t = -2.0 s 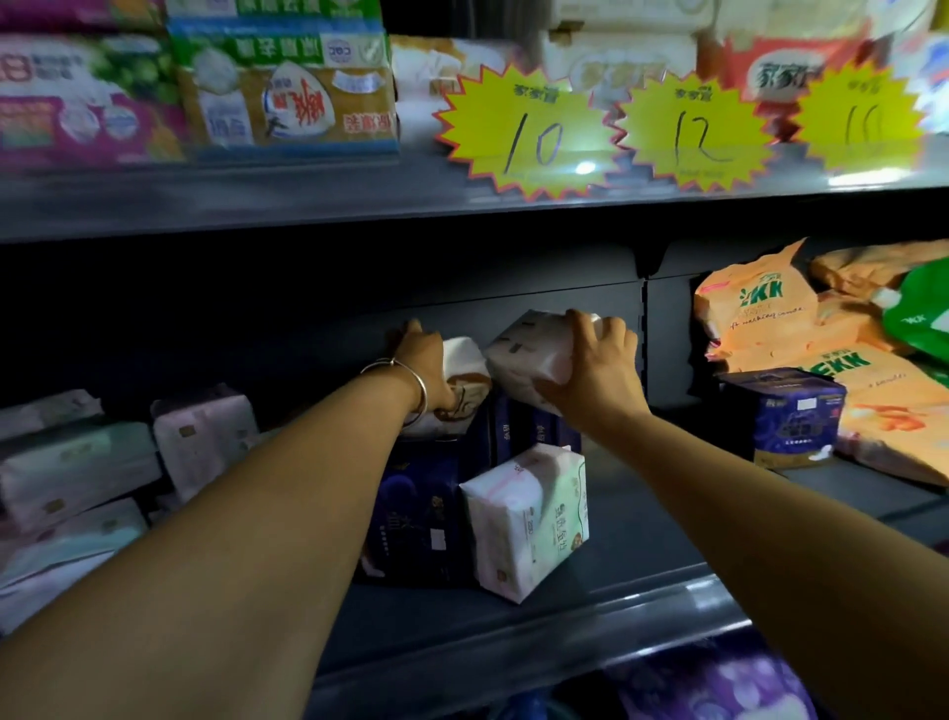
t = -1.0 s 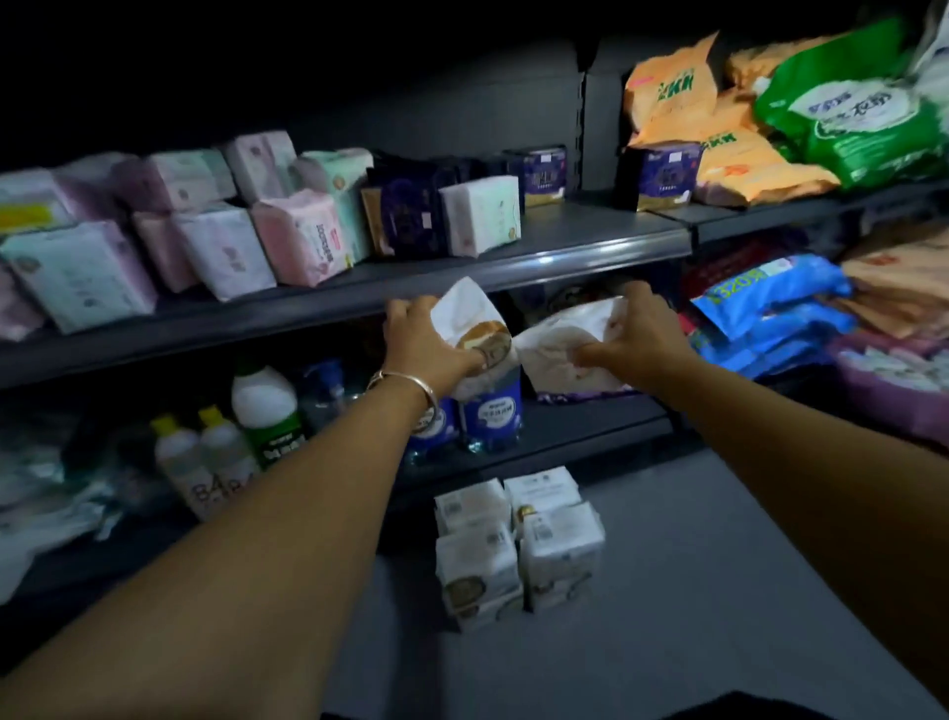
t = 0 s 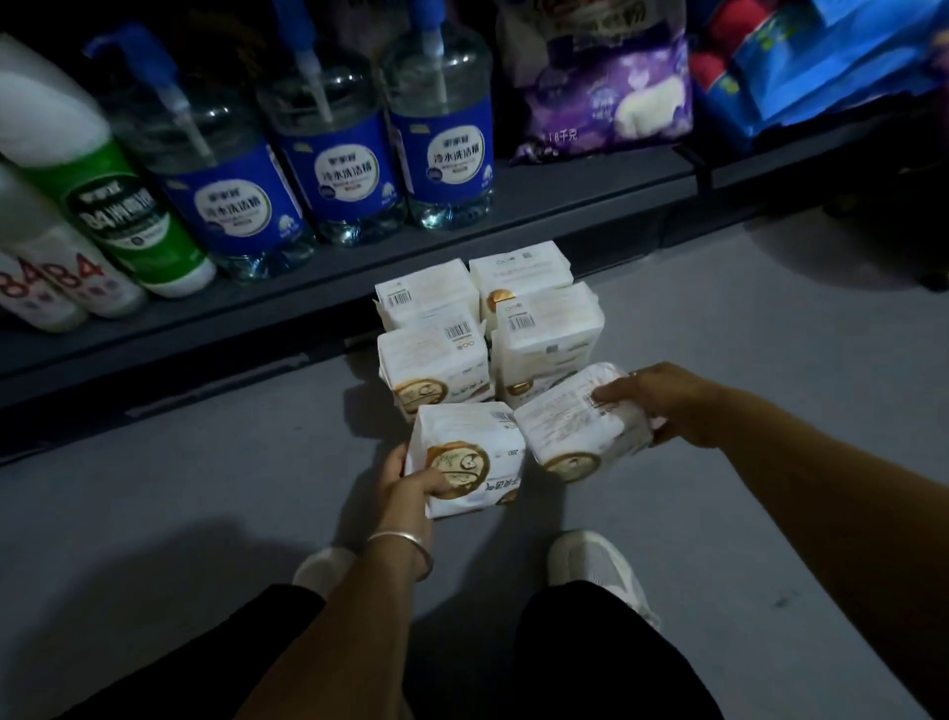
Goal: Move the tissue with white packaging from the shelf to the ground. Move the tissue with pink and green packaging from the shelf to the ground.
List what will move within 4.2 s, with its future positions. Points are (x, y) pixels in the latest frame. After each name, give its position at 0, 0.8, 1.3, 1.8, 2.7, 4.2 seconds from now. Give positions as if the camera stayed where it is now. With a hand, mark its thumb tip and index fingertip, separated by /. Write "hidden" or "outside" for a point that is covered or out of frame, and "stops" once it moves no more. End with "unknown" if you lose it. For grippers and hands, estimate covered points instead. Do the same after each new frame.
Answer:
white tissue pack with gold emblem: (467, 457) (462, 440) (445, 439) hidden hidden hidden
white tissue pack with gold emblem: (583, 423) (550, 420) (557, 414) hidden hidden hidden
left hand: (452, 487)/(434, 438) (447, 476)/(435, 450) (353, 225)/(361, 226) outside outside outside
right hand: (592, 398)/(607, 403) (573, 407)/(591, 403) (483, 152)/(481, 158) outside outside outside

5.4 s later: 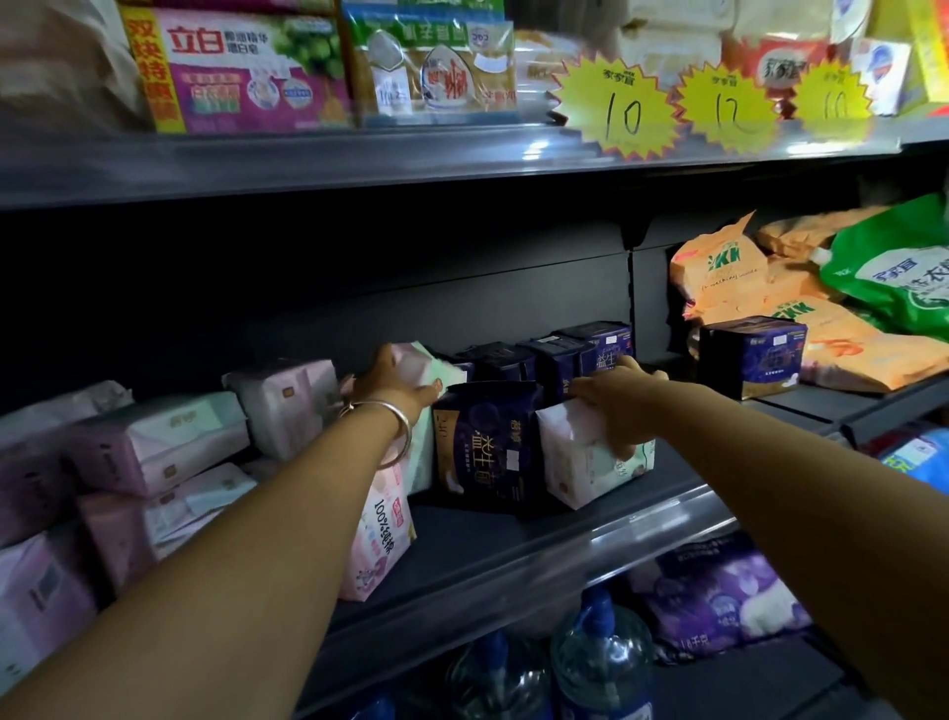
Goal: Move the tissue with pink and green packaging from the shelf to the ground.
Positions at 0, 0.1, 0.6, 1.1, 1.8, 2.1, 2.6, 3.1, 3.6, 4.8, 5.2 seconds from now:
pink and green tissue pack: (596, 450) (597, 450) (602, 437) (610, 483) (479, 477) (446, 396) (405, 391) (405, 360) (484, 529) outside outside
pink and green tissue pack: (286, 407) (286, 407) (286, 407) (286, 407) (286, 407) (285, 415) (306, 400) (300, 368) (271, 529) outside outside
slim pink and green tissue pack: (421, 408) (419, 410) (414, 411) (401, 391) stops
left hand: (437, 386)/(388, 347) (436, 394)/(385, 355) (436, 436)/(384, 410) (412, 516)/(369, 421) (291, 446)/(286, 417) (256, 456)/(233, 382) (299, 427)/(344, 371) (261, 385)/(296, 330) (204, 617)/(234, 406) outside outside
right hand: (620, 455)/(567, 395) (605, 471)/(572, 402) (578, 451)/(599, 403) (574, 473)/(619, 435) (452, 467)/(499, 437) (422, 391)/(479, 343) (383, 391)/(424, 336) (392, 365)/(435, 310) (451, 510)/(520, 411) outside outside

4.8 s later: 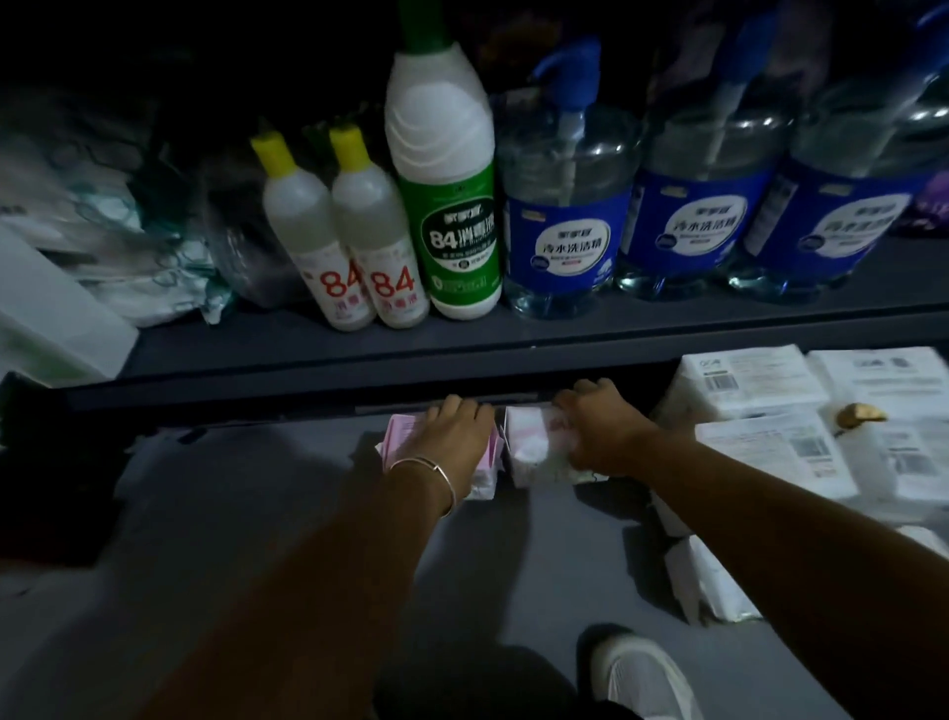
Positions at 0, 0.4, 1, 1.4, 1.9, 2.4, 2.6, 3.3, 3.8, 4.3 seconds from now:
pink and green tissue pack: outside outside outside outside outside outside outside outside hidden (44, 52)
left hand: (463, 466)/(483, 409) (472, 447)/(488, 398) (496, 285)/(498, 255) outside outside outside outside outside unknown
right hand: (563, 440)/(554, 403) (558, 452)/(539, 394) (573, 285)/(556, 260) outside outside outside outside unknown

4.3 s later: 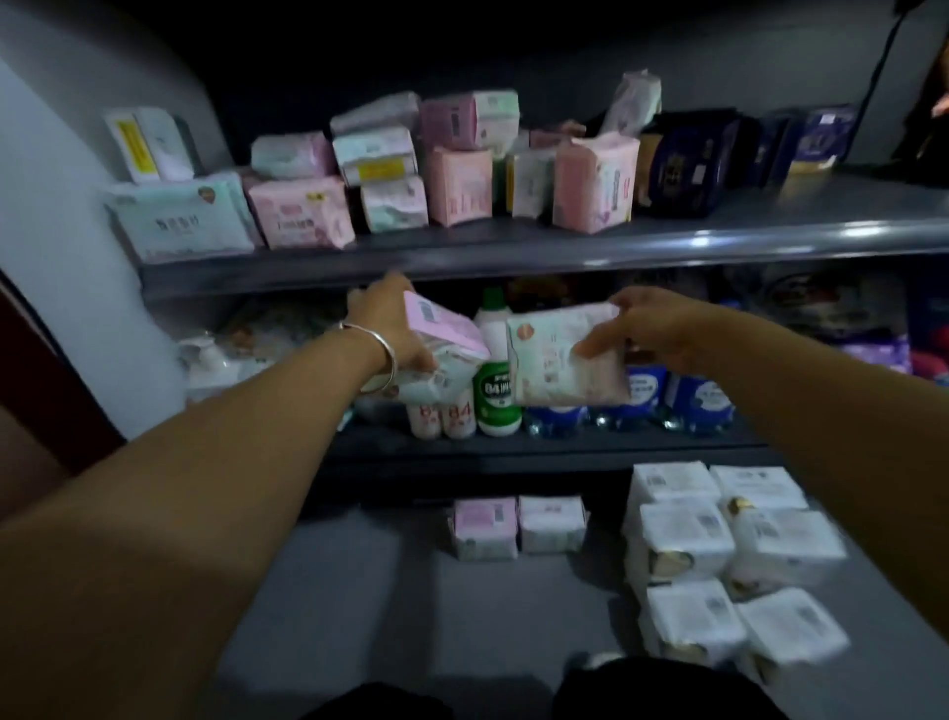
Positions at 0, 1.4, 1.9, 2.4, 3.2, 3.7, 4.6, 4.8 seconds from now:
pink and green tissue pack: (434, 349) (485, 549) stops
pink and green tissue pack: (566, 356) (554, 551) stops
pink and green tissue pack: (470, 120) (470, 120) (470, 120) (470, 120) (473, 111) (486, 109) (491, 78) (465, 76)
long pink and green tissue pack with yellow label: (375, 154) (375, 154) (375, 154) (378, 145) (390, 141) (398, 141) (429, 149) (402, 143)
left hand: (440, 366)/(412, 301) (475, 508)/(474, 472) (438, 242)/(437, 220) (420, 153)/(403, 106) (422, 166)/(367, 98) (431, 167)/(359, 111) (409, 133)/(386, 112) (368, 133)/(336, 109)
right hand: (578, 359)/(583, 329) (557, 499)/(556, 475) (493, 248)/(495, 220) (469, 133)/(496, 146) (473, 123)/(486, 126) (477, 129)/(516, 108) (480, 93)/(525, 74) (457, 87)/(496, 77)

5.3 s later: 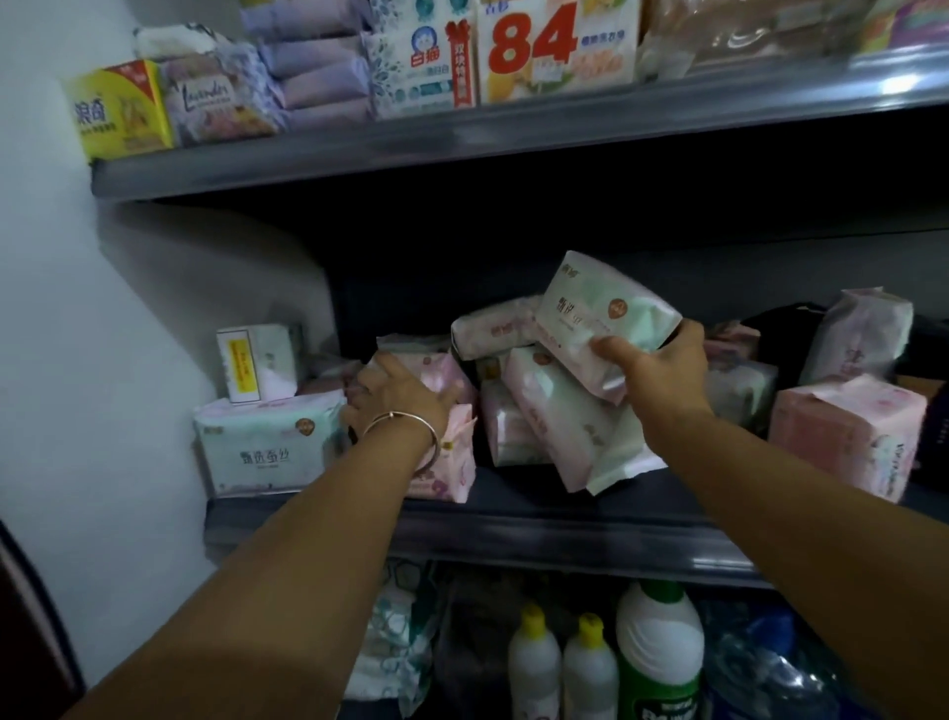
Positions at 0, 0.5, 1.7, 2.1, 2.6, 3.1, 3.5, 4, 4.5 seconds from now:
pink and green tissue pack: (603, 324) (648, 330) (806, 286) (809, 291) (852, 255) (946, 579) outside outside outside
pink and green tissue pack: (737, 395) (737, 395) (737, 395) (763, 386) (775, 377) outside outside outside outside
left hand: (455, 381)/(379, 352) (500, 450)/(447, 400) (673, 394)/(687, 366) (740, 418)/(697, 342) (757, 380)/(700, 309) (723, 716)/(660, 574) outside outside outside
right hand: (589, 335)/(642, 324) (637, 349)/(687, 331) (782, 300)/(840, 294) (799, 303)/(859, 282) (838, 274)/(906, 257) outside outside outside outside

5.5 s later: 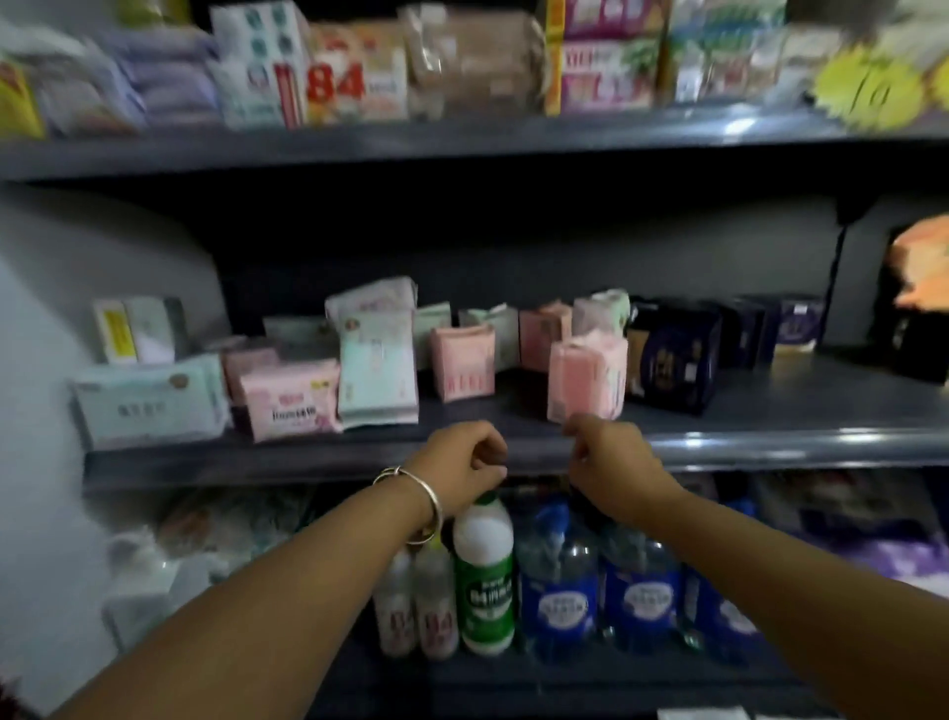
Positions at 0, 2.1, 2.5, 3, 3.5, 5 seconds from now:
pink and green tissue pack: (432, 331) hidden (445, 290) (431, 262) (422, 556) outside
pink and green tissue pack: (491, 333) (506, 324) (502, 302) (512, 271) (563, 581) outside
left hand: (503, 468)/(503, 453) (436, 316)/(438, 295) (451, 308)/(446, 259) (437, 287)/(401, 233) (414, 561)/(393, 483) (442, 645)/(447, 601)
right hand: (575, 462)/(562, 431) (480, 322)/(497, 289) (502, 302)/(521, 265) (516, 276)/(546, 227) (576, 595)/(600, 524) (525, 645)/(513, 596)

